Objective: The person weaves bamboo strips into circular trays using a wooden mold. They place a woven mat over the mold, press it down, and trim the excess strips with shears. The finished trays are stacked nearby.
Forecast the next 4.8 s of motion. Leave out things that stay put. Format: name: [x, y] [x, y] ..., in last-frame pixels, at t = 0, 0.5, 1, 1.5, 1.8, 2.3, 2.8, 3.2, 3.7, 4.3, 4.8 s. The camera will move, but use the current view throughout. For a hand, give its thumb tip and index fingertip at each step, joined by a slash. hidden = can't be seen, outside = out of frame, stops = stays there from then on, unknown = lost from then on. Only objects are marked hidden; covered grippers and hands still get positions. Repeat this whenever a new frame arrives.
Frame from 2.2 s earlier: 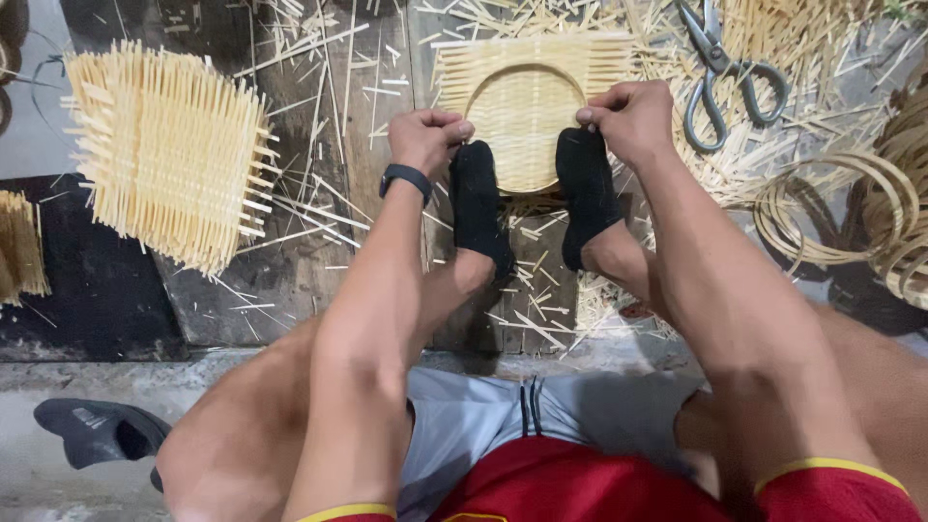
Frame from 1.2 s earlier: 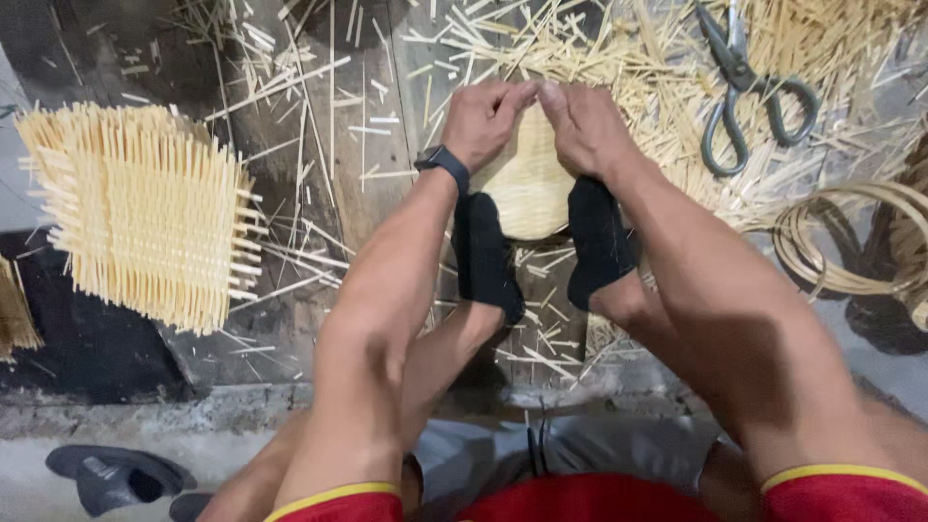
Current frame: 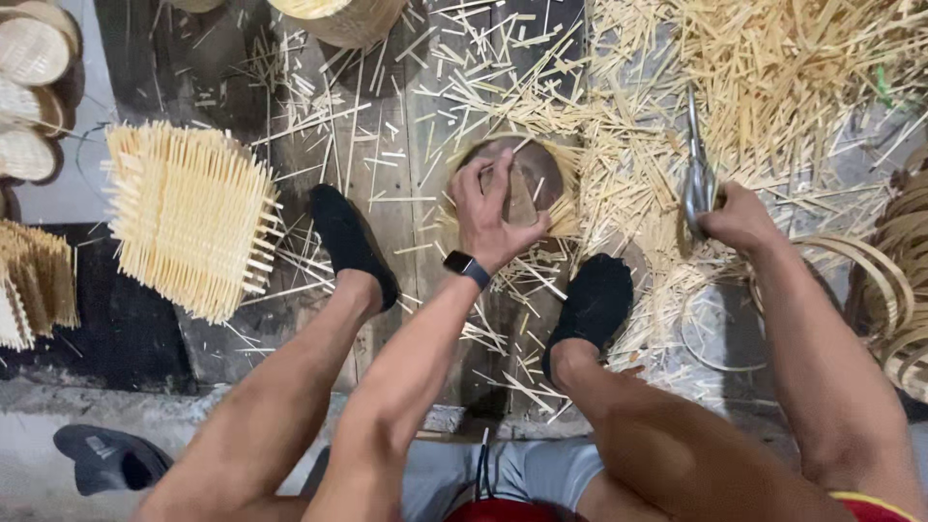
round woven bamboo tray: [558, 210] [488, 160] [568, 244] [511, 147] [511, 147] [511, 148] [511, 148] hidden hidden hidden hidden
round wooden mold: [513, 181] [519, 198] [533, 203] [526, 197] [528, 200] [525, 200] [527, 197] [532, 202] [520, 195] stops
metal shears: [697, 171] [583, 231] [607, 196] [620, 186] [609, 179] [621, 174] [605, 169] stops
left hand: [545, 219]/[512, 154] [541, 238]/[494, 168] [539, 242]/[526, 174] [534, 237]/[525, 166] [551, 235]/[531, 168] [530, 245]/[534, 168] [544, 239]/[518, 167] [525, 245]/[536, 177] [549, 236]/[543, 177] [532, 239]/[538, 169] [535, 240]/[539, 169]
right hand: [689, 229]/[706, 207] [572, 256]/[592, 277] [619, 220]/[662, 215] [624, 211]/[666, 212] [628, 207]/[663, 202] [629, 204]/[680, 197] [616, 205]/[671, 176] [618, 191]/[666, 181] [613, 190]/[655, 176] [620, 195]/[655, 180] [619, 196]/[655, 181]

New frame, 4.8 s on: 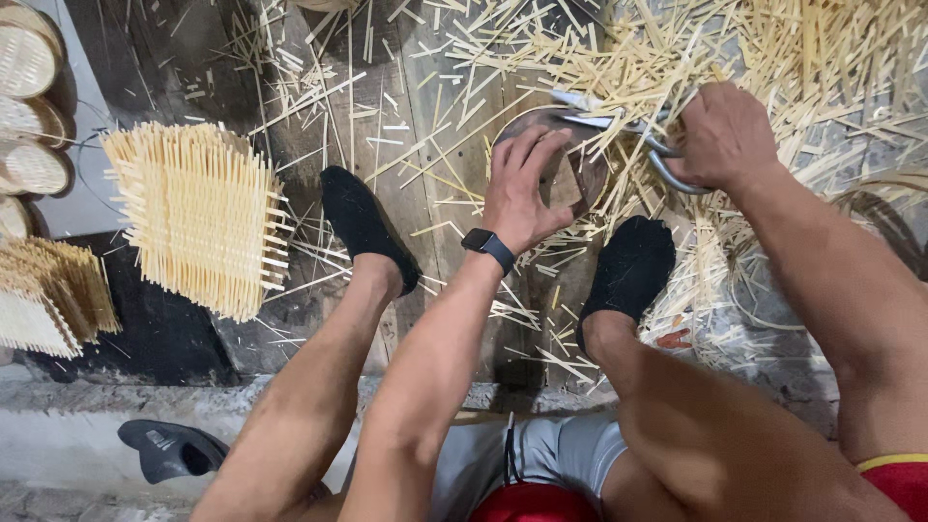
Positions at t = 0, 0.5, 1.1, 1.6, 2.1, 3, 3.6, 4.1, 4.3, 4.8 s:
round woven bamboo tray: hidden hidden hidden hidden hidden [556, 147] [523, 144] outside outside outside
round wooden mold: [551, 164] [556, 162] [564, 192] [572, 197] [574, 172] [577, 181] [731, 134] [720, 137] [718, 134] [723, 129]
metal shears: [638, 126] [737, 75] [751, 81] stops
left hand: [564, 213]/[565, 134] [579, 186]/[536, 130] [556, 136]/[549, 130] [521, 169]/[511, 173] [538, 189]/[540, 187] [537, 155]/[540, 138] [488, 180]/[475, 158] [404, 53]/[413, 26] outside outside
right hand: [660, 151]/[703, 128] [721, 123]/[764, 102] [606, 174]/[611, 177] [619, 201]/[624, 209] [622, 193]/[618, 202] [558, 208]/[599, 156] [692, 156]/[779, 88] [694, 158]/[773, 80] stops

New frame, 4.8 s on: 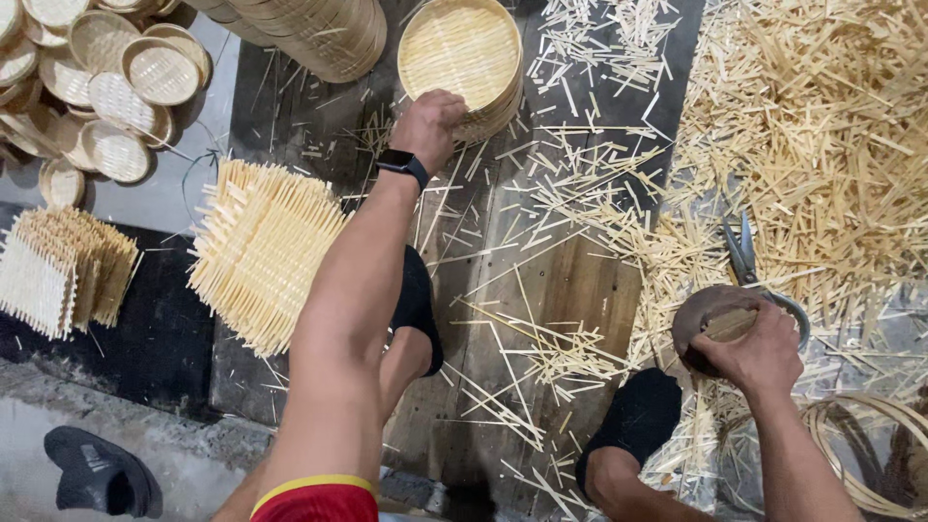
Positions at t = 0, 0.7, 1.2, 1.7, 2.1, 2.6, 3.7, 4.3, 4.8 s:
round woven bamboo tray: [460, 52] [461, 84] [461, 84] [461, 84] [461, 84] [461, 84] hidden hidden hidden
round wooden mold: [721, 328] [577, 301] [567, 299] [567, 299] [567, 299] [567, 299] [567, 299] hidden hidden
square woven bamboo mat: [270, 257] [270, 257] [270, 257] [270, 257] [270, 257] [284, 241] [262, 231] [579, 309] [578, 309]
left hand: [444, 120]/[465, 110] [533, 274]/[527, 266] [420, 86]/[397, 75] [415, 81]/[407, 69] [412, 76]/[401, 65] [328, 283]/[311, 265] [319, 251]/[315, 237] [525, 303]/[500, 271] [515, 301]/[509, 280]
right hand: [694, 344]/[755, 307] [619, 306]/[622, 308] [531, 64]/[546, 57] [526, 65]/[534, 66] [537, 69]/[549, 73] [722, 360]/[733, 345] [656, 349]/[647, 350] [618, 315]/[626, 302] [628, 317]/[655, 301]

